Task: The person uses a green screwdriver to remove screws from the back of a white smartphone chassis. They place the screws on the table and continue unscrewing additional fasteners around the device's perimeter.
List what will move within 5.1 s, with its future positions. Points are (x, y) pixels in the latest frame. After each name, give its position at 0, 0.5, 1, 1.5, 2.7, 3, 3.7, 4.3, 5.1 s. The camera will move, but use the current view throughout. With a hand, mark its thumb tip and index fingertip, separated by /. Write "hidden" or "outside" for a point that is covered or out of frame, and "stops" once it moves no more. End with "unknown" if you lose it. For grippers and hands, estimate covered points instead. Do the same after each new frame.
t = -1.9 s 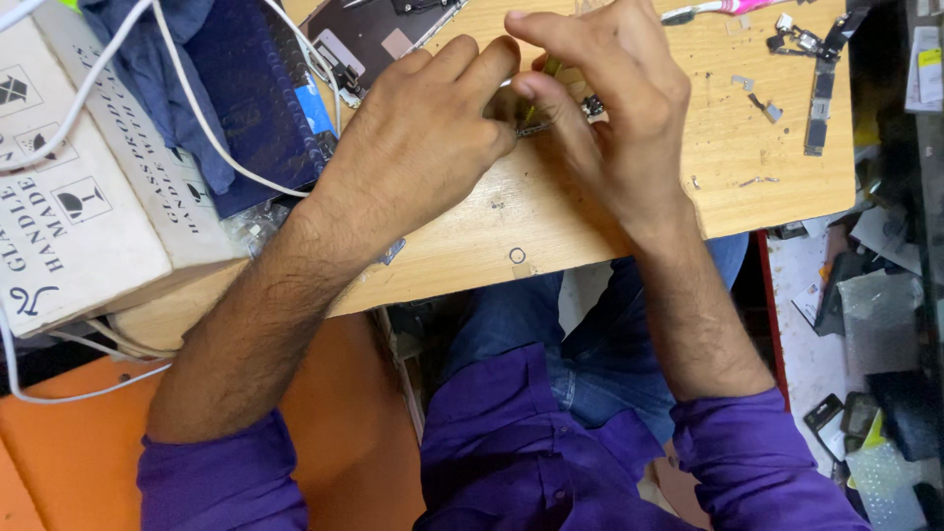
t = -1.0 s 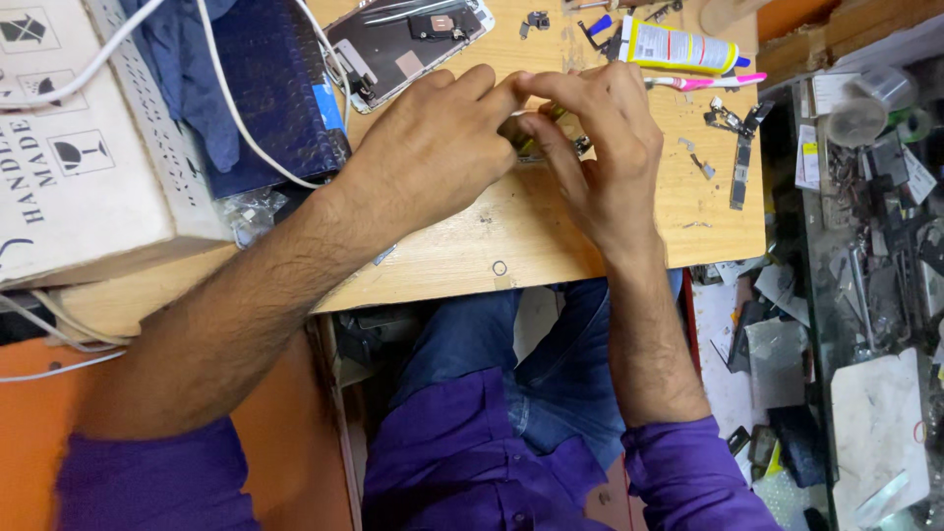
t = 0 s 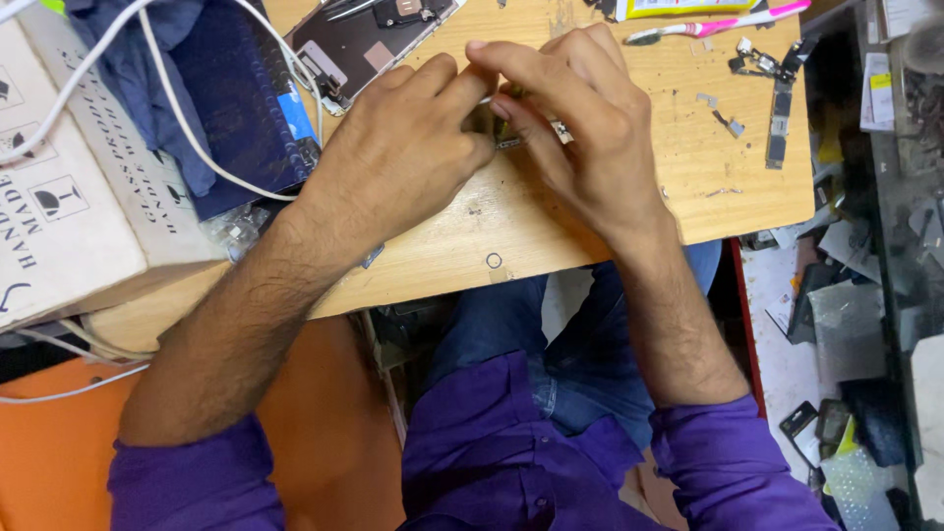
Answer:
white smartphone chassis: (497, 121) (516, 120) (528, 116) (528, 119) (499, 125) stops
green screwdriver: (512, 100) (766, 300) (774, 315) (674, 190) (615, 121) (589, 130) (583, 135) stops
left hand: (468, 154)/(464, 148) (475, 147)/(493, 133) (478, 125)/(551, 78) (487, 146)/(496, 134) (480, 160)/(465, 133) (483, 175)/(468, 128) (486, 161)/(470, 133) (485, 162)/(466, 131) (479, 157)/(474, 128)
right hand: (500, 96)/(484, 43) (792, 299)/(842, 300) (735, 307)/(862, 339) (633, 199)/(750, 182) (553, 135)/(700, 98) (541, 139)/(673, 110) (537, 140)/(662, 114) (534, 146)/(661, 120) (533, 145)/(664, 123)

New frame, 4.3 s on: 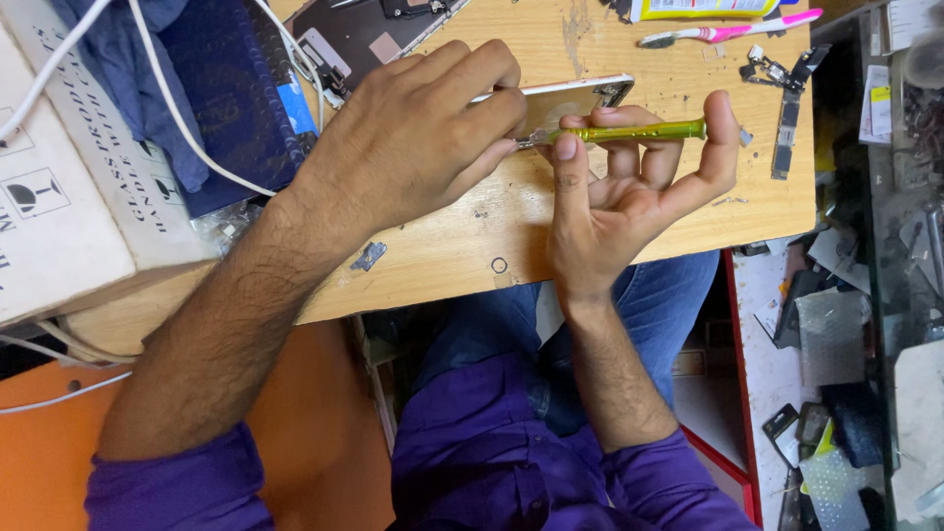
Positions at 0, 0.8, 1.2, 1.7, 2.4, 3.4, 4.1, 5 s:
white smartphone chassis: (538, 112) (538, 111) (540, 112) (543, 109) (524, 113) (498, 111) (474, 89) (472, 87)
green screwdriver: (622, 134) (625, 133) (623, 131) (634, 127) (547, 115) (543, 104) hidden hidden
left hand: (515, 154)/(498, 120) (509, 148)/(507, 117) (510, 149)/(504, 115) (481, 138)/(519, 105) (495, 135)/(520, 75) (484, 129)/(492, 51) (491, 128)/(490, 49) (489, 122)/(494, 24)
right hand: (568, 139)/(712, 120) (567, 138)/(715, 124) (568, 136)/(714, 120) (575, 131)/(721, 118) (506, 131)/(598, 72) (547, 108)/(568, 35) (565, 120)/(597, 53) (551, 118)/(580, 64)

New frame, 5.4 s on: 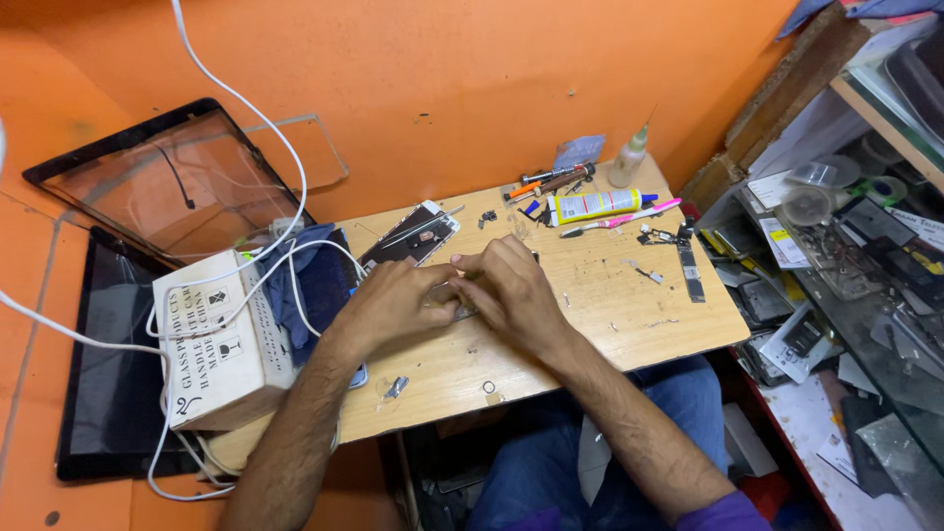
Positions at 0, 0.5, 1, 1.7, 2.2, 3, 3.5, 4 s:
white smartphone chassis: (450, 299) (453, 300) (464, 303) (483, 298) stops
green screwdriver: hidden (462, 292) (463, 293) (746, 355) (697, 299) (668, 284) (636, 292) (662, 303)
left hand: (447, 310)/(450, 281) (449, 312)/(448, 282) (454, 314)/(449, 288) (461, 314)/(453, 296) (461, 315)/(453, 297) (450, 312)/(452, 294) (449, 309)/(452, 299) (447, 313)/(447, 305)
right hand: (458, 284)/(456, 261) (457, 284)/(452, 259) (455, 284)/(459, 268) (772, 329)/(775, 318) (666, 321)/(669, 307) (659, 313)/(661, 302) (614, 317)/(621, 314) (640, 321)/(649, 323)

